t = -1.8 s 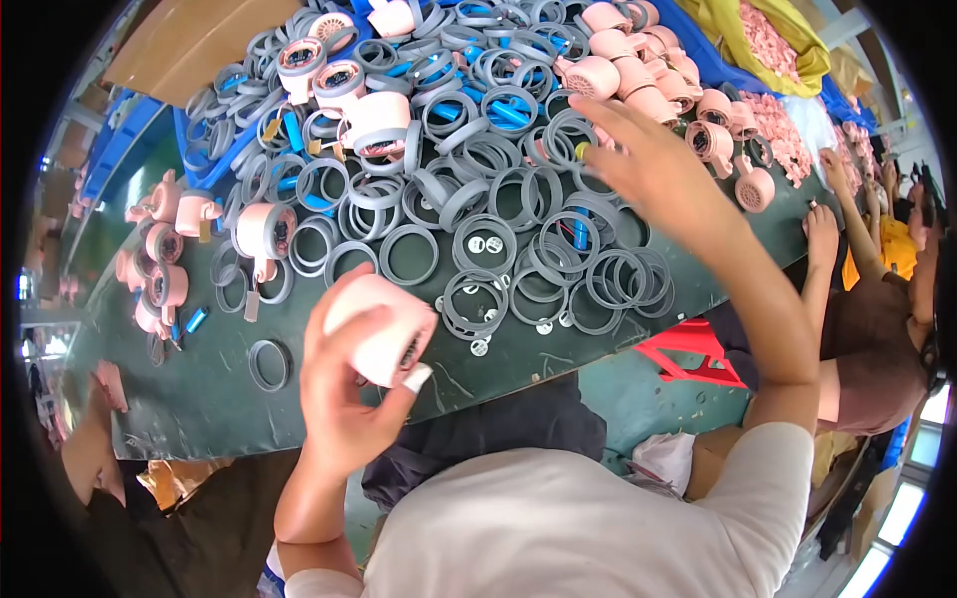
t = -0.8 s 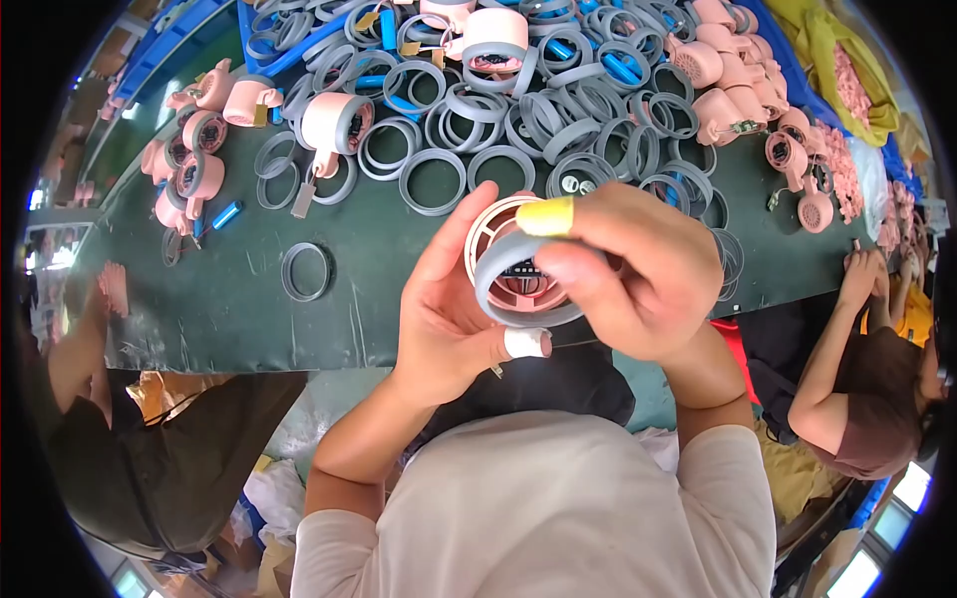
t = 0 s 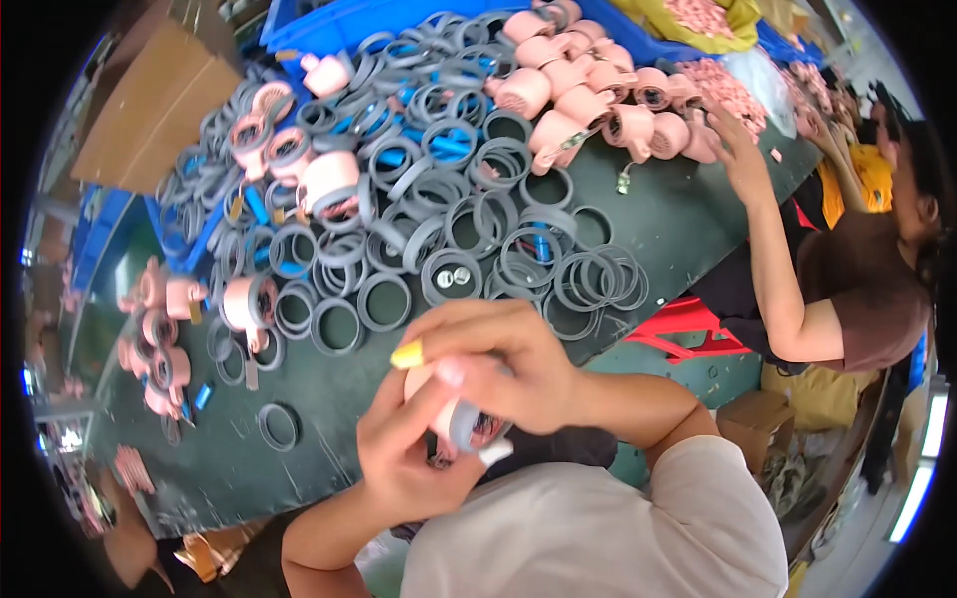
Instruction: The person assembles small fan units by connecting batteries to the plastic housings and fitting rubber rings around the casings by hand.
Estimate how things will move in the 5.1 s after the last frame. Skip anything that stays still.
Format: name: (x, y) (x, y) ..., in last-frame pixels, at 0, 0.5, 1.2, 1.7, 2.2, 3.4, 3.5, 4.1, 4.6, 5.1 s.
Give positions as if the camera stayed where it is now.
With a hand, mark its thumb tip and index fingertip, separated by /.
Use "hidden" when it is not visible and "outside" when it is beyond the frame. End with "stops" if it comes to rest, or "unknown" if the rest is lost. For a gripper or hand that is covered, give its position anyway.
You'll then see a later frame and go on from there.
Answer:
pink fan housing: (446, 401) (567, 289) (329, 108) stops
gray rubber ring: (470, 420) (608, 299) hidden hidden hidden hidden hidden hidden hidden hidden
pink fan housing: (630, 126) (630, 126) (648, 110) (349, 380) (377, 331) (415, 369) (416, 367) (419, 410) (374, 354) (374, 354)
gray rubber ring: hidden hidden (508, 134) (497, 137) (523, 106) (427, 407) (428, 404) (441, 413) (399, 353) (399, 353)
left hand: (478, 434)/(456, 354) (577, 330)/(604, 249) (361, 369)/(343, 310) (374, 414)/(323, 339) (417, 376)/(345, 296) (477, 448)/(389, 318) (476, 447)/(392, 318) (459, 444)/(427, 385) (389, 412)/(349, 368) (384, 426)/(381, 410)
right hand: (453, 361)/(433, 327) (618, 199)/(563, 223) (651, 135)/(671, 91) (479, 194)/(493, 178) (524, 129)/(525, 110) (432, 415)/(392, 367) (433, 413)/(392, 364) (411, 399)/(396, 369) (572, 191)/(577, 158) (530, 249)/(537, 235)

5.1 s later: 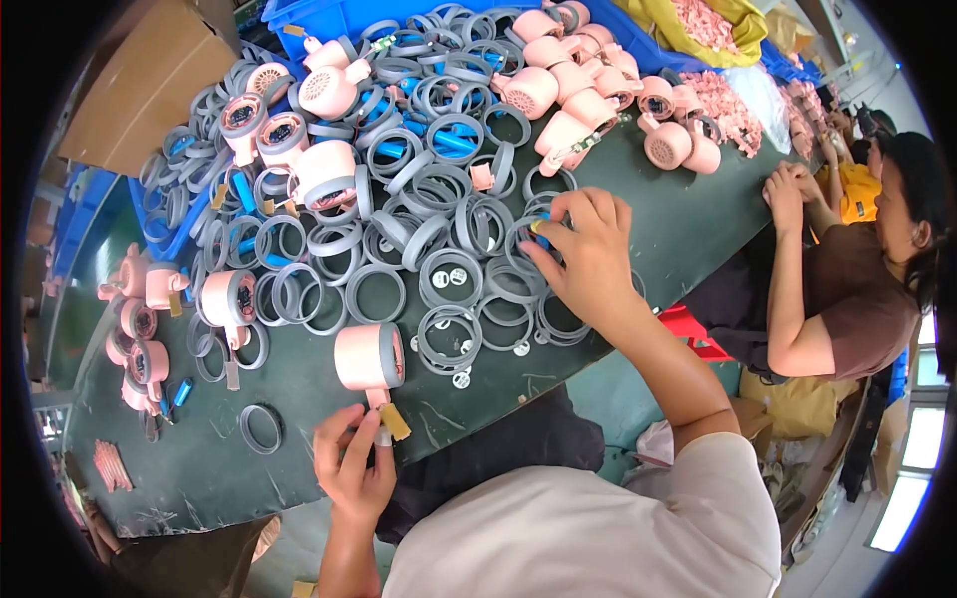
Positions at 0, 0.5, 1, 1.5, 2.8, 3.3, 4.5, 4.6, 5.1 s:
pink fan housing: (366, 356) (366, 356) (365, 359) (349, 356) (101, 271) (68, 276) (68, 276) (68, 276) hidden
gray rubber ring: (392, 356) (392, 356) (386, 371) (391, 357) (109, 257) hidden hidden hidden hidden
pink fan housing with gray rim: (229, 298) (229, 298) (229, 298) (229, 298) (229, 298) (236, 294) (280, 393) (322, 399) (322, 387)
blue battery: (541, 239) (543, 202) (557, 132) hidden hidden hidden hidden hidden hidden
left hand: (374, 429)/(373, 413) (389, 411)/(387, 394) (333, 395)/(314, 373) (339, 382)/(336, 359) (111, 280)/(97, 259) (250, 318)/(221, 269) (312, 400)/(278, 349) (342, 405)/(315, 359) (342, 448)/(304, 423)
right hand: (532, 251)/(541, 238) (555, 181)/(554, 174) (564, 73)/(550, 71) (402, 354)/(391, 350) (455, 272)/(433, 241) (370, 344)/(340, 319) (434, 99)/(440, 85) (463, 87)/(467, 71) (428, 129)/(435, 124)

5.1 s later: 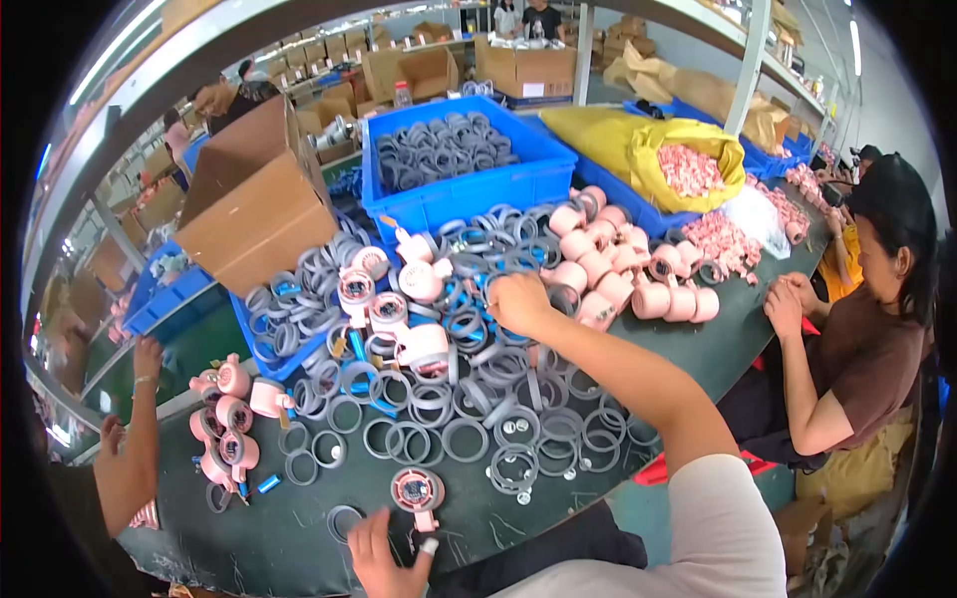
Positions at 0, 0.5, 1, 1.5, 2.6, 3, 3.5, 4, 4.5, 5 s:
pink fan housing with gray rim: (417, 492) (417, 492) (440, 494) (417, 486) hidden hidden hidden hidden hidden hidden
pink fan housing with gray rim: (356, 290) (356, 290) (356, 290) (356, 290) (356, 290) (356, 290) (361, 287) (314, 419) (408, 517) (408, 520)
blue battery: hidden (532, 312) (493, 480) hidden hidden hidden hidden hidden hidden hidden
blue battery: hidden hidden hidden hidden (546, 391) (523, 442) (535, 416) (523, 399) hidden hidden
left hand: (416, 543)/(390, 515) (410, 535)/(402, 527) (425, 484)/(430, 463) (397, 473)/(400, 456) (377, 432)/(365, 404) (328, 330)/(328, 318) (348, 327)/(351, 310) (287, 380)/(287, 355) (405, 512)/(395, 493) (413, 511)/(404, 494)
right hand: (494, 309)/(499, 304) (517, 287)/(513, 290) (459, 477)/(455, 470) (434, 495)/(412, 472) (531, 343)/(524, 350) (522, 405)/(507, 401) (537, 381)/(527, 384) (526, 386)/(516, 382) (424, 501)/(418, 487) (423, 500)/(419, 489)

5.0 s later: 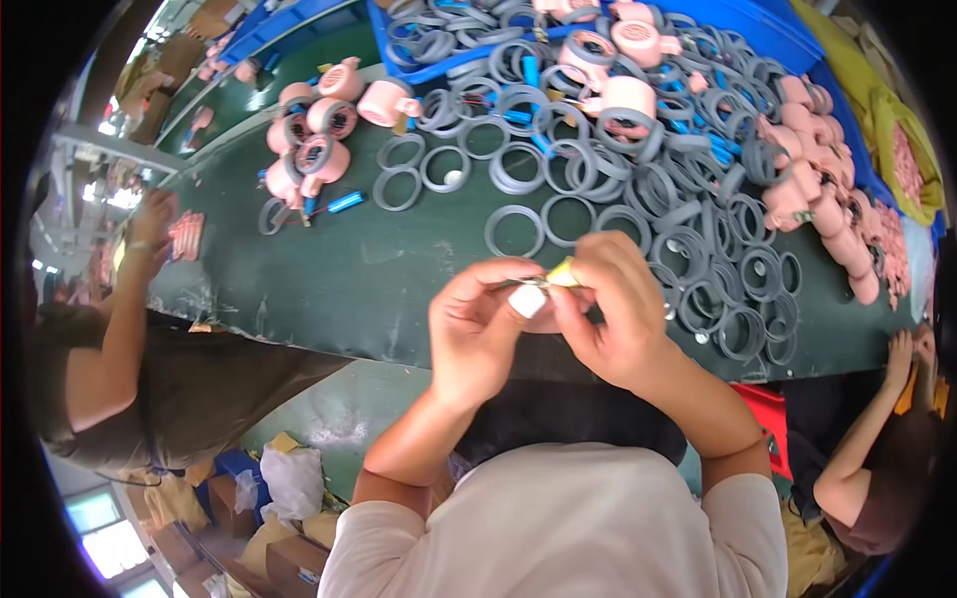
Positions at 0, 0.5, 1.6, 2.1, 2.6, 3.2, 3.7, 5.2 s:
pink fan housing with gray rim: (627, 108) (627, 108) (627, 108) (627, 108) (627, 108) (627, 108) (640, 70) (557, 299)
left hand: (533, 296)/(533, 268) (481, 257)/(489, 239) (743, 177)/(764, 154) (862, 435)/(876, 409) (884, 424)/(887, 403) (744, 335)/(755, 313) (483, 289)/(490, 252) (472, 356)/(467, 334)
right hand: (557, 288)/(569, 271) (538, 289)/(540, 276) (873, 306)/(883, 294) (879, 323)/(884, 315) (891, 336)/(893, 328) (907, 255)/(902, 252) (641, 97)/(646, 52) (809, 161)/(792, 149)

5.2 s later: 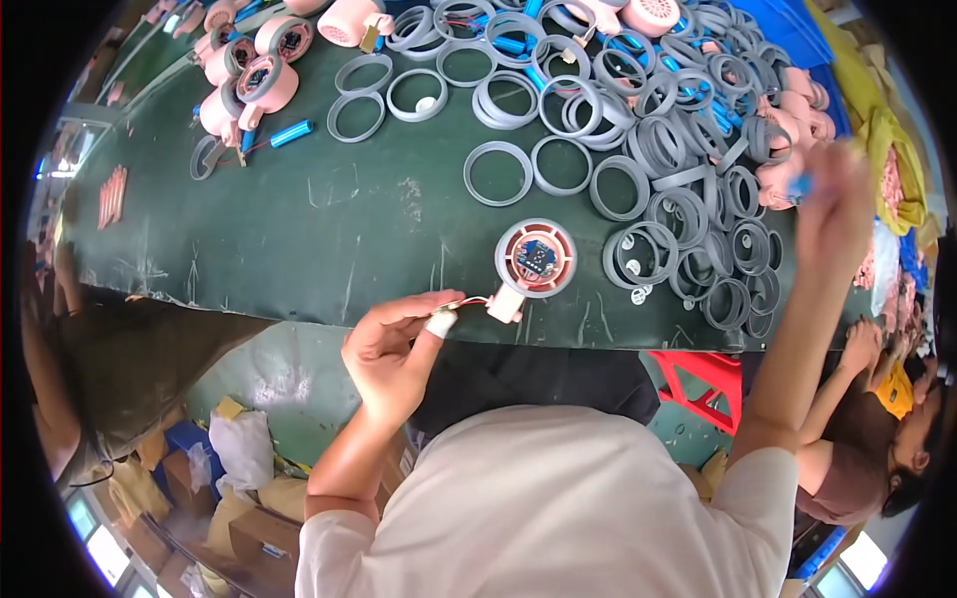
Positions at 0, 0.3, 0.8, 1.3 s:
pink fan housing with gray rim: (535, 259) (570, 242) (573, 228) hidden
blue battery: (800, 187) (741, 231) (582, 329) hidden
left hand: (437, 324)/(431, 300) (521, 298)/(529, 250) (522, 285)/(527, 268) outside
right hand: (816, 153)/(800, 137) (561, 302)/(566, 288) (546, 320)/(545, 299) (644, 57)/(646, 39)

